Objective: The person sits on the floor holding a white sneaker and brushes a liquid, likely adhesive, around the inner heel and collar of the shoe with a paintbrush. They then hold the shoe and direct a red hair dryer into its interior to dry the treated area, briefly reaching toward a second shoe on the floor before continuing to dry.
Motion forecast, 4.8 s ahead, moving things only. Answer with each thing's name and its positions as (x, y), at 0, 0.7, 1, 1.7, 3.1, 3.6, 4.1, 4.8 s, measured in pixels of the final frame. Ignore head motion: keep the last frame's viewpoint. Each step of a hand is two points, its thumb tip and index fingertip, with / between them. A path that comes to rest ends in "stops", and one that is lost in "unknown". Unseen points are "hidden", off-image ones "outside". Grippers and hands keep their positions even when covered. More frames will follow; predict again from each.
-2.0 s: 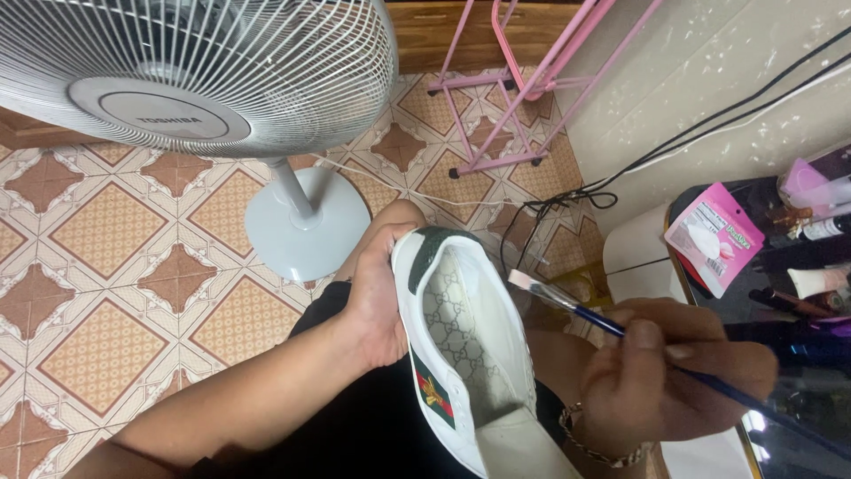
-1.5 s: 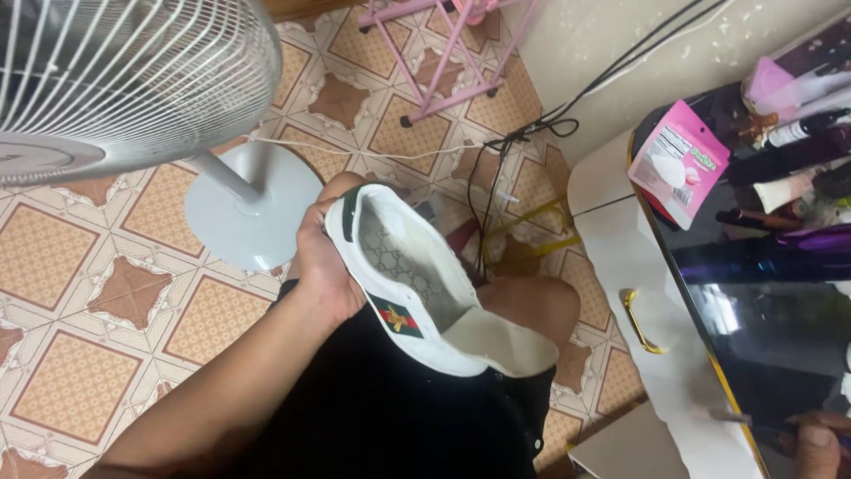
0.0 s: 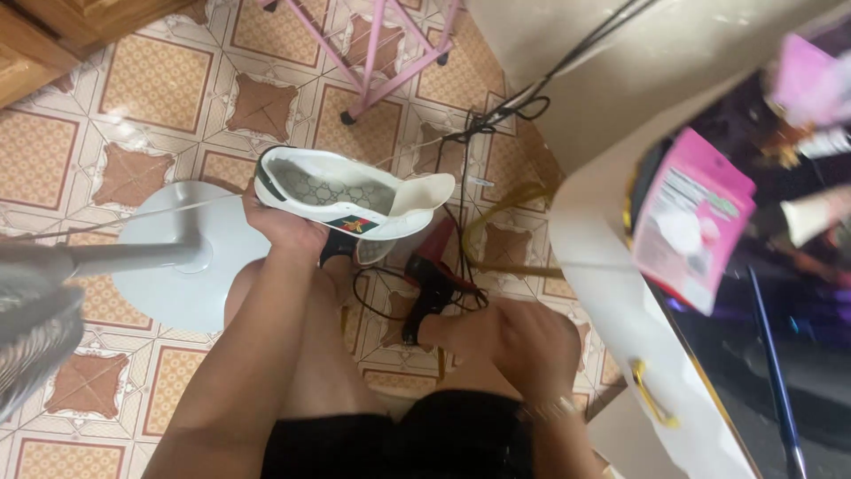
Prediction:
white sneaker: (348, 194) (363, 210) (345, 206) (324, 192) (323, 249) stops
red and black hair dryer: (431, 266) (434, 311) (426, 270) hidden (449, 411) hidden hidden (445, 431)
left hand: (252, 180)/(277, 150) (261, 203)/(285, 184) (249, 207)/(271, 185) (219, 146)/(256, 131) (261, 156)/(301, 175) (272, 150)/(309, 176) stops
right hand: (502, 309)/(497, 302) (450, 325)/(460, 310) (450, 313)/(465, 304) unknown

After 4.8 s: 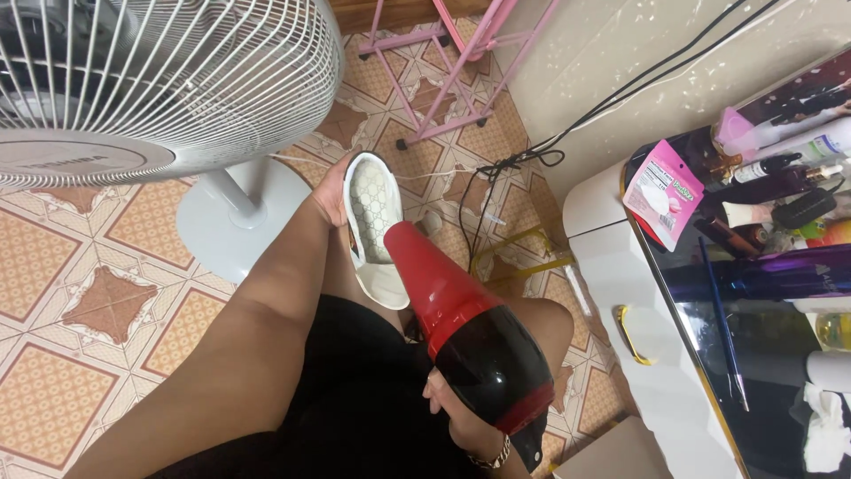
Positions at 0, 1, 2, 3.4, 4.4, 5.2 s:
red and black hair dryer: (471, 330) (461, 325) (475, 291) (468, 290) (467, 299) (472, 303)
right hand: (433, 373)/(430, 384) (423, 368)/(428, 367) (435, 341)/(438, 344) (433, 338)/(446, 320) (433, 349)/(432, 352) (436, 350)/(436, 354)

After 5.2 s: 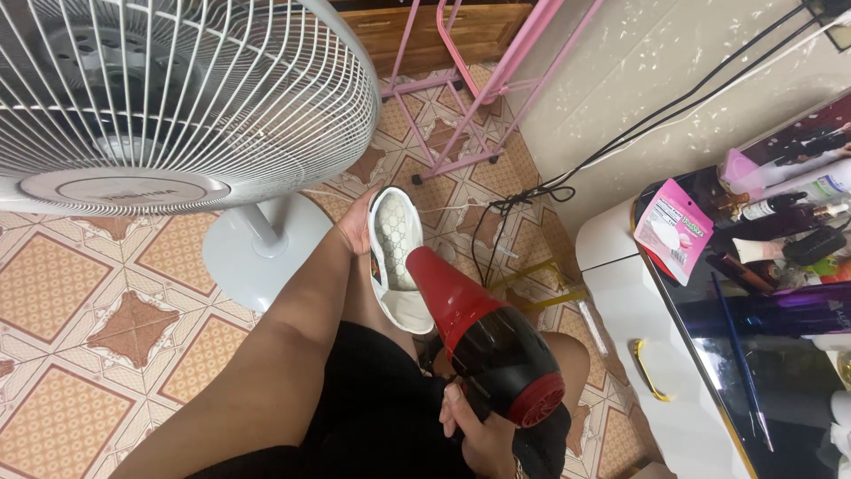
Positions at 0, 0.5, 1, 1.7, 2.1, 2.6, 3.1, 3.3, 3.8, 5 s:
red and black hair dryer: (485, 338) (484, 343) (483, 340) (475, 333) (491, 353) (475, 334) (469, 327) (471, 327) (483, 333) (480, 355)
right hand: (452, 385)/(451, 389) (449, 386)/(443, 402) (447, 386)/(441, 400) (443, 383)/(442, 388) (447, 390)/(443, 400) (439, 380)/(441, 387) (437, 374)/(438, 380) (440, 376)/(440, 382) (452, 377)/(445, 388) (444, 399)/(437, 416)

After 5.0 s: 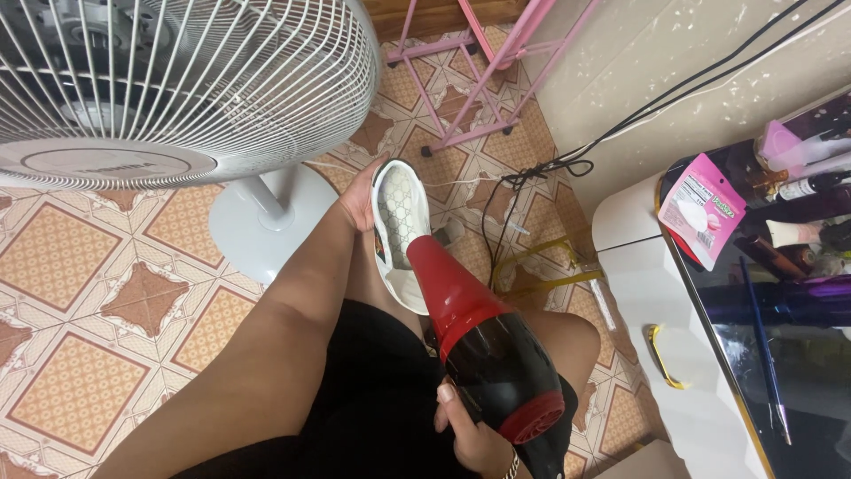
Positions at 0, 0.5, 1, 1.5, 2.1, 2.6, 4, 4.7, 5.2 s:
red and black hair dryer: (484, 342) (493, 347) (514, 330) (526, 321) (525, 330) (525, 325) (508, 322) (500, 302) (502, 289)
right hand: (446, 385)/(437, 402) (448, 384)/(438, 399) (465, 373)/(458, 373) (477, 367)/(469, 363) (477, 374)/(468, 373) (480, 370)/(470, 379) (462, 368)/(459, 374) (458, 354)/(455, 359) (462, 341)/(456, 349)

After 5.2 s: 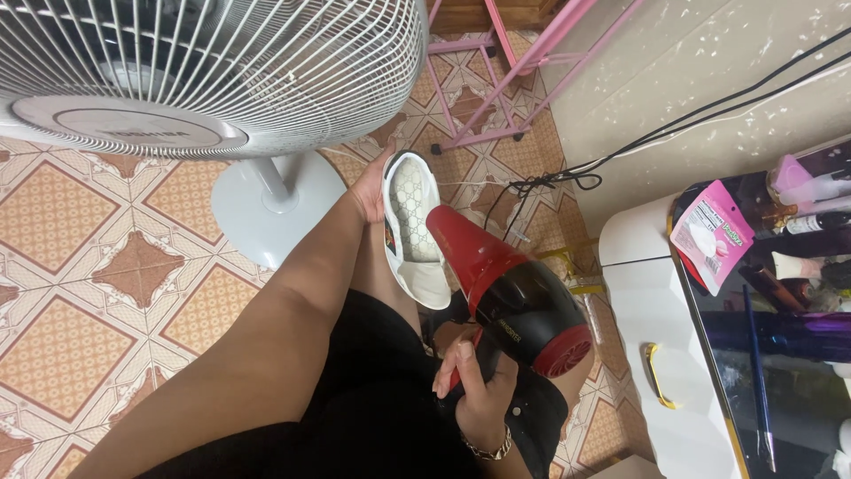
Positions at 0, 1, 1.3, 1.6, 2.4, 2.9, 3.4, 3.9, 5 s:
red and black hair dryer: (511, 293) (506, 305) (521, 312) (509, 312) (500, 308) (501, 311) (511, 314) (500, 315) (502, 311)
right hand: (466, 340)/(459, 348) (459, 353)/(455, 352) (465, 352)/(459, 354) (461, 357)/(453, 356) (456, 357)/(451, 363) (455, 359)/(447, 370) (460, 359)/(454, 359) (455, 359)/(448, 366) (456, 356)/(454, 360)

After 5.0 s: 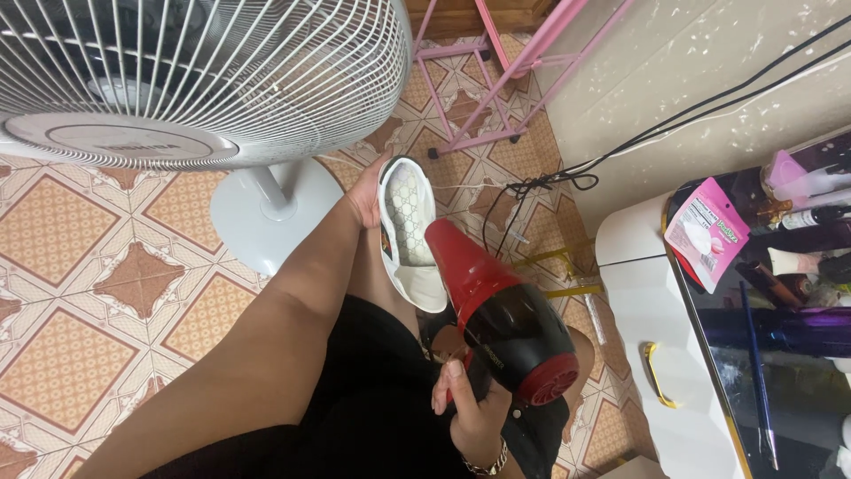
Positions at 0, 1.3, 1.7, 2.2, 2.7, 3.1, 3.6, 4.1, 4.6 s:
red and black hair dryer: (500, 314) (508, 320) (508, 322) (495, 318) (512, 319) (503, 315) (510, 304) (518, 305) (505, 306)
right hand: (455, 360)/(453, 364) (455, 365)/(448, 373) (453, 366)/(450, 371) (451, 363)/(446, 370) (453, 362)/(450, 362) (451, 359)/(448, 363) (456, 351)/(456, 344) (464, 351)/(461, 349) (457, 351)/(453, 359)

